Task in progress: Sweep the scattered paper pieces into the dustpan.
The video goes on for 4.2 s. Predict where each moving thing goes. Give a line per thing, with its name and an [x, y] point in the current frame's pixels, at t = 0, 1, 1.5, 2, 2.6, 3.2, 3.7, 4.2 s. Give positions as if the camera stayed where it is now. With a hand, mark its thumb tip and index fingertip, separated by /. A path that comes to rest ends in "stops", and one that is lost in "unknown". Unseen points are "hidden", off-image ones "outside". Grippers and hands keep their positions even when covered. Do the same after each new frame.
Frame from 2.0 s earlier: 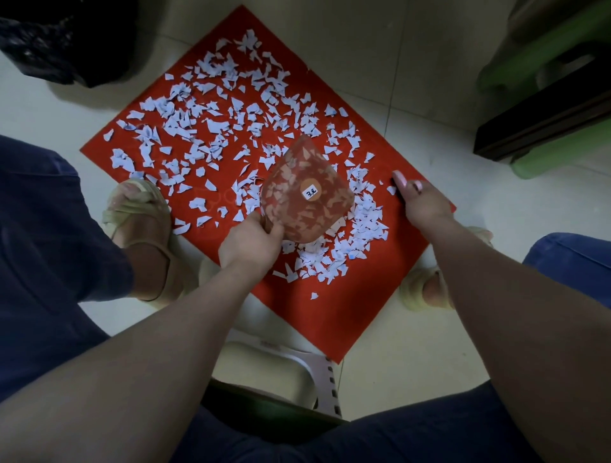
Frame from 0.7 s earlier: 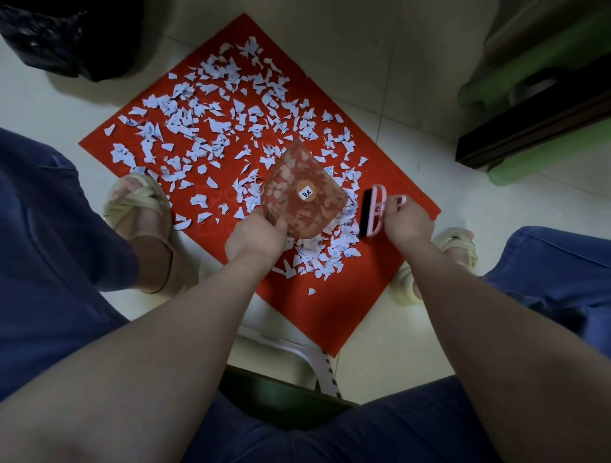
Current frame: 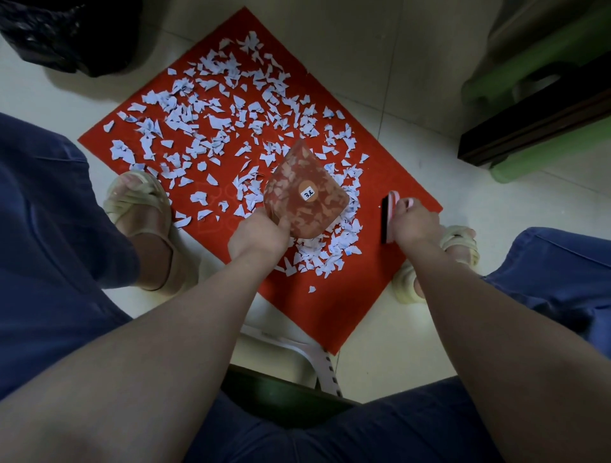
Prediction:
translucent brown dustpan: [305, 192] [298, 193] [290, 192] [280, 189] [268, 191] [295, 196] [299, 194] [316, 196]
small pink hand brush: [390, 216] [378, 241] [360, 246] [348, 242] [344, 258] [357, 264] [352, 242] [355, 256]
left hand: [283, 208]/[270, 222] [278, 207]/[262, 218] [269, 207]/[257, 218] [261, 203]/[252, 216] [252, 210]/[247, 222] [276, 213]/[269, 221] [284, 206]/[274, 214] [298, 212]/[286, 220]
right hand: [404, 198]/[402, 206] [394, 217]/[393, 229] [379, 220]/[378, 232] [370, 220]/[376, 227] [361, 238]/[363, 245] [380, 254]/[380, 255] [374, 235]/[369, 237] [376, 241]/[365, 252]

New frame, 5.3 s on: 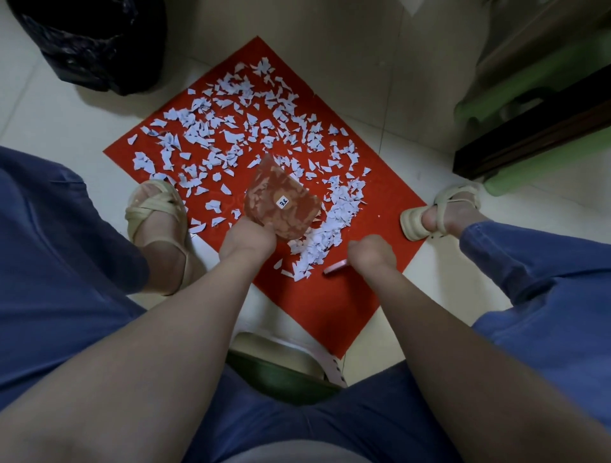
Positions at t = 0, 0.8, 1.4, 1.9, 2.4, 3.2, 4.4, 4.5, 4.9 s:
translucent brown dustpan: [281, 200] [273, 194] [270, 193] [269, 194] [266, 195] [262, 191] [267, 191] [266, 192] [272, 190]
small pink hand brush: [338, 266] [317, 252] [314, 248] [298, 241] [299, 251] [311, 258] [349, 252] [345, 247] [352, 243]
left hand: [267, 219]/[258, 227] [262, 212]/[258, 226] [258, 212]/[255, 224] [258, 215]/[254, 225] [257, 214]/[253, 227] [252, 213]/[250, 225] [256, 211]/[258, 225] [256, 212]/[257, 226] [262, 212]/[261, 223]
right hand: [357, 244]/[357, 254] [333, 243]/[331, 247] [331, 243]/[326, 247] [309, 230]/[306, 251] [306, 233]/[309, 256] [325, 233]/[322, 256] [368, 231]/[367, 233] [362, 227]/[360, 229] [375, 220]/[376, 225]

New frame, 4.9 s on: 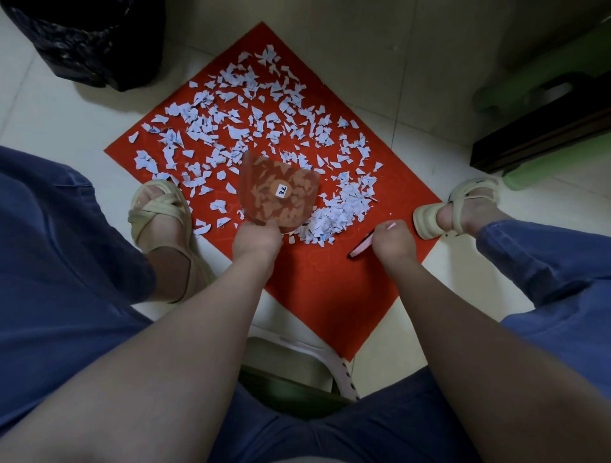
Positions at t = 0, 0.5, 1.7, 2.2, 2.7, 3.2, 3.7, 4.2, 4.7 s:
translucent brown dustpan: [279, 190] [292, 191] [294, 186] [290, 184] stops
small pink hand brush: [363, 244] [403, 224] [373, 202] [370, 194] [372, 196] [385, 182] [384, 181] [384, 181] [385, 164]
left hand: [269, 214]/[267, 224] [284, 213]/[281, 225] [285, 212]/[280, 224] [283, 211]/[277, 223] stops
right hand: [387, 221]/[388, 226] [422, 203]/[426, 211] [396, 188]/[393, 191] [392, 178]/[386, 184] [395, 180]/[393, 185] [407, 166]/[403, 173] [412, 161]/[405, 176] [407, 163]/[402, 171] [409, 152]/[400, 157]

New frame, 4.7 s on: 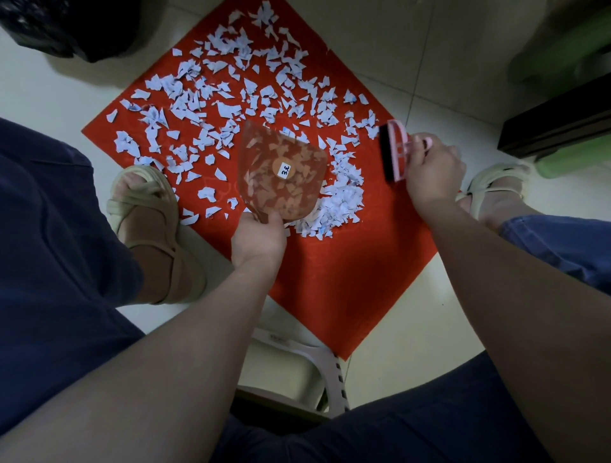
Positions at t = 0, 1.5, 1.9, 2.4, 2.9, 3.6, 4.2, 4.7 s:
translucent brown dustpan: [281, 171] [273, 162] [271, 155] [272, 156] [276, 153] [272, 150] [264, 150] [264, 150]
small pink hand brush: [394, 151] [391, 154] [393, 151] [402, 132] [402, 125] [402, 129] [396, 120] [374, 118]
left hand: [270, 205]/[268, 217] [267, 204]/[268, 217] [263, 201]/[264, 215] [264, 201]/[265, 216] [266, 200]/[268, 214] [263, 197]/[265, 212] [258, 197]/[260, 211] [258, 198]/[261, 212]
right hand: [423, 138]/[413, 143] [403, 144]/[397, 146] [406, 140]/[400, 142] [419, 118]/[416, 128] [419, 115]/[418, 127] [416, 108]/[416, 125] [413, 104]/[413, 118] [390, 108]/[389, 113]

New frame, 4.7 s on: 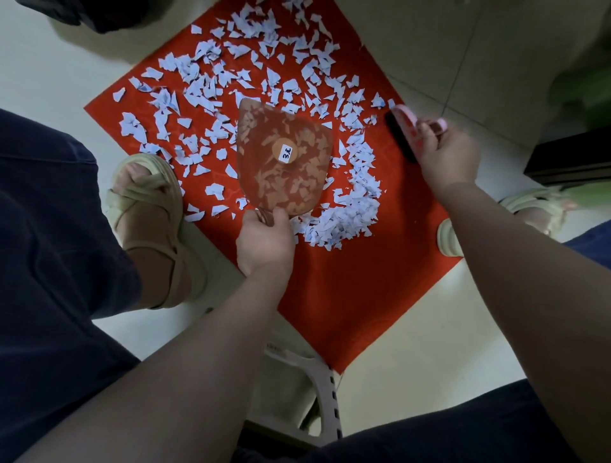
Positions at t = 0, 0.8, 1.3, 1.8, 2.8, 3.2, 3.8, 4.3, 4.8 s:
translucent brown dustpan: [284, 156] [276, 149] [276, 151] [275, 153] [272, 148] [269, 135] [261, 138] [267, 138] [261, 134]
small pink hand brush: [405, 132] [394, 122] [413, 107] [399, 115] [376, 109] [366, 99] [368, 91] [391, 90] [378, 85]
white paper scraps: [266, 112] [267, 109] [266, 110] [263, 112] [264, 109] [262, 107] [259, 108] [259, 107] [254, 106]
left hand: [272, 207]/[273, 221] [266, 200]/[267, 215] [265, 203]/[266, 217] [266, 204]/[267, 218] [266, 203]/[266, 218] [263, 191]/[266, 207] [263, 192]/[266, 208] [266, 191]/[273, 206] [270, 188]/[274, 202]
right hand: [424, 125]/[421, 128] [406, 116]/[401, 119] [429, 94]/[428, 103] [423, 106]/[417, 109] [396, 97]/[391, 100] [381, 93]/[376, 92] [380, 83]/[377, 86] [408, 79]/[406, 82] [397, 71]/[392, 75]

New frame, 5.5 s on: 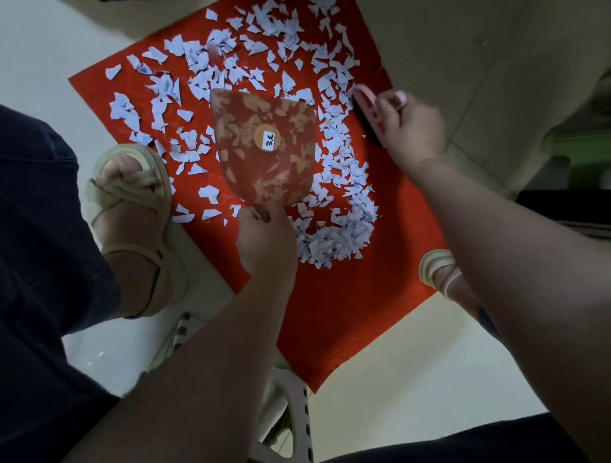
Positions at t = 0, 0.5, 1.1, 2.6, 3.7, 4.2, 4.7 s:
translucent brown dustpan: [264, 146] [263, 140] [263, 140] [252, 132] [253, 127] stops
small pink hand brush: [369, 114] [388, 75] [375, 90] [385, 98] [390, 59] [379, 64] [368, 56]
left hand: [269, 198]/[271, 219] [266, 195]/[267, 218] [269, 194]/[270, 216] [262, 188]/[266, 208] [263, 183]/[267, 202] [262, 182]/[267, 202] [262, 180]/[269, 198]
right hand: [386, 99]/[383, 103] [400, 67]/[396, 67] [390, 86]/[385, 85] [406, 93]/[398, 92] [410, 48]/[404, 50] [400, 64]/[391, 63] [388, 54]/[380, 54]

